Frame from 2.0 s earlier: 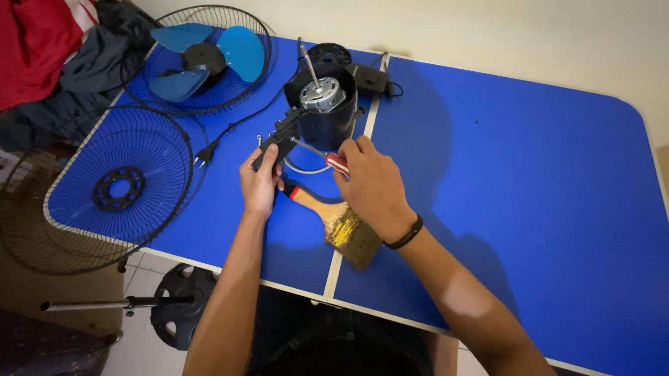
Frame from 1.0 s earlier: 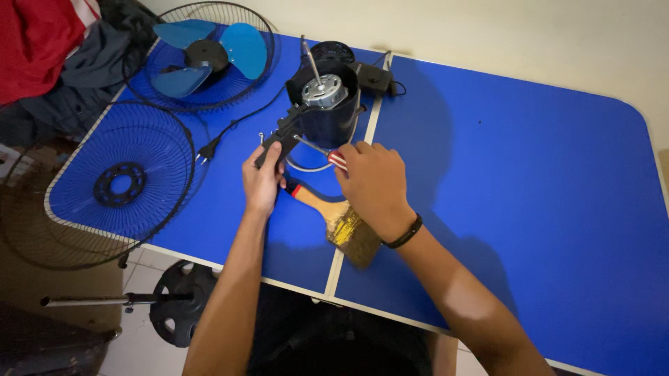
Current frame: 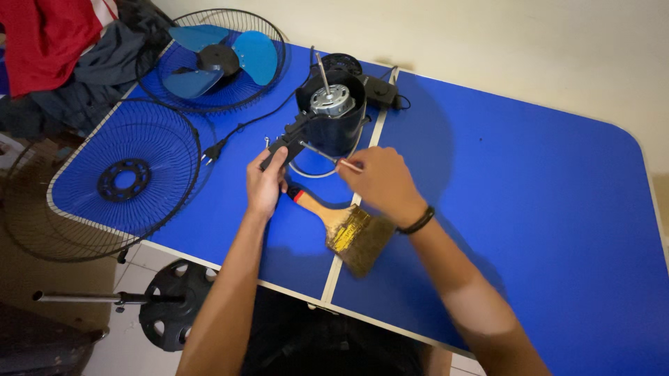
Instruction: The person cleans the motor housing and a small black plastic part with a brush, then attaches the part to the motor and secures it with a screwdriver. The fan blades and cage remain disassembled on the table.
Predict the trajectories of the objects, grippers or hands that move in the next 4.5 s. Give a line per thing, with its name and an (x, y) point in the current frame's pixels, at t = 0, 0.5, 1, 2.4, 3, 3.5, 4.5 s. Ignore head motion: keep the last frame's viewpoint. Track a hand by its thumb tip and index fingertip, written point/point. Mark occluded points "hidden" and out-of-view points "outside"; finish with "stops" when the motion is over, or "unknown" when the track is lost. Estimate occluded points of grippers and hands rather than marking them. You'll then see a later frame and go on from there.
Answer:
right hand: (338, 165)/(347, 165) (332, 166)/(340, 163) (338, 161)/(344, 158) (347, 156)/(346, 170) (340, 163)/(344, 164) (333, 170)/(347, 168) (349, 170)/(362, 167)

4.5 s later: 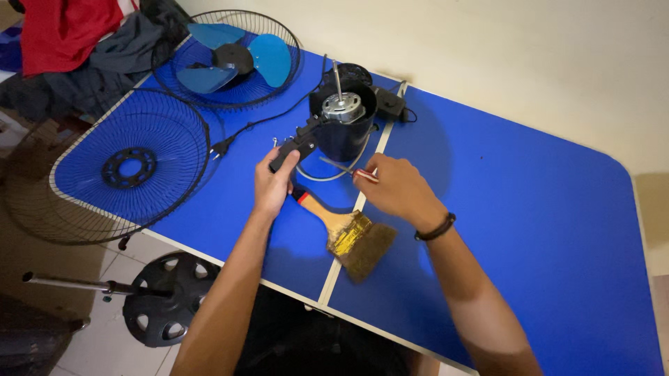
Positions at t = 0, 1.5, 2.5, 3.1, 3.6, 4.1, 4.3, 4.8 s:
black fan motor with plastic bracket: (339, 123) (356, 126) (337, 125) stops
stars-and-stripes screwdriver: (361, 173) (385, 152) (365, 162) (357, 167) (372, 158) (338, 164) (324, 162) (332, 167)
long silver bolt: (275, 143) (275, 143) (275, 143) (275, 143) (271, 144) (297, 148) (299, 156) (307, 168)
left hand: (295, 153)/(296, 154) (321, 158)/(314, 174) (301, 151)/(304, 180) (268, 149)/(260, 150) (268, 152)/(262, 149) (286, 149)/(290, 146) (289, 155)/(296, 151) (267, 136)/(261, 132)
right hand: (357, 178)/(368, 176) (391, 156)/(402, 149) (369, 167)/(381, 155) (362, 171)/(374, 160) (374, 146)/(382, 146) (313, 170)/(315, 150) (302, 165)/(303, 150) (316, 171)/(317, 167)

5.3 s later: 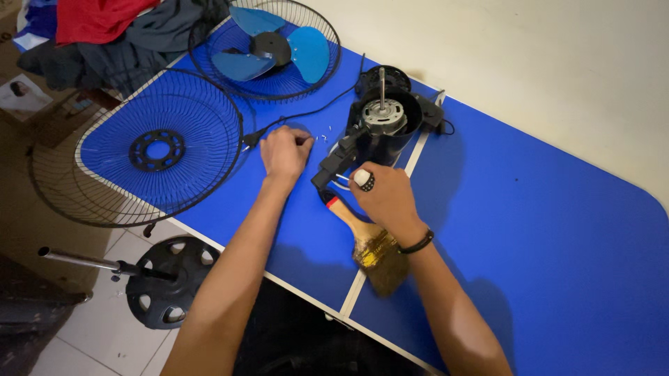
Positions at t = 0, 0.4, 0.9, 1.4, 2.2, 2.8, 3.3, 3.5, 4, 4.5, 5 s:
black fan motor with plastic bracket: (378, 129) (378, 129) (381, 132) (381, 132) (380, 130) (380, 131) (379, 131) (379, 131) (384, 129) (413, 142) (421, 147)
stars-and-stripes screwdriver: (365, 181) (355, 189) (358, 188) (361, 186) (361, 185) (357, 184) (354, 184) (354, 185) (367, 186) (405, 188) (395, 194)
small metal nut: (311, 139) (321, 156) hidden hidden hidden hidden hidden hidden hidden hidden hidden
left hand: (311, 141)/(307, 138) (321, 157)/(322, 153) (319, 165)/(324, 163) (317, 169)/(324, 164) (317, 168)/(323, 163) (319, 165)/(326, 160) (319, 164)/(326, 162) (319, 164)/(326, 162) (332, 165)/(336, 157) (383, 147)/(385, 141) (387, 165)/(390, 157)
right hand: (350, 179)/(356, 176) (344, 189)/(353, 183) (346, 185)/(352, 179) (344, 181)/(348, 176) (342, 181)/(347, 173) (339, 178)/(343, 172) (338, 179)/(343, 172) (337, 178)/(342, 171) (356, 182)/(350, 161) (387, 175)/(398, 165) (380, 182)/(393, 180)

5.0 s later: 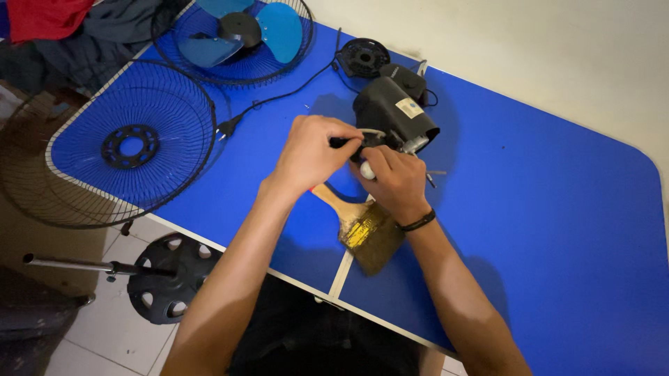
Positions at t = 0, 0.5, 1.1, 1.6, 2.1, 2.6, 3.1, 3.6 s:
stars-and-stripes screwdriver: (370, 171) (366, 180) (363, 185) (361, 189) stops
left hand: (358, 141)/(360, 133) (351, 149)/(353, 140) (351, 140)/(352, 127) (351, 149)/(352, 142) (343, 151)/(344, 144) (345, 159)/(347, 151) (344, 159)/(351, 143) (345, 156)/(347, 143)
right hand: (353, 160)/(366, 156) (351, 168)/(361, 163) (350, 169)/(361, 172) (346, 173)/(360, 175) (346, 174)/(359, 177) stops

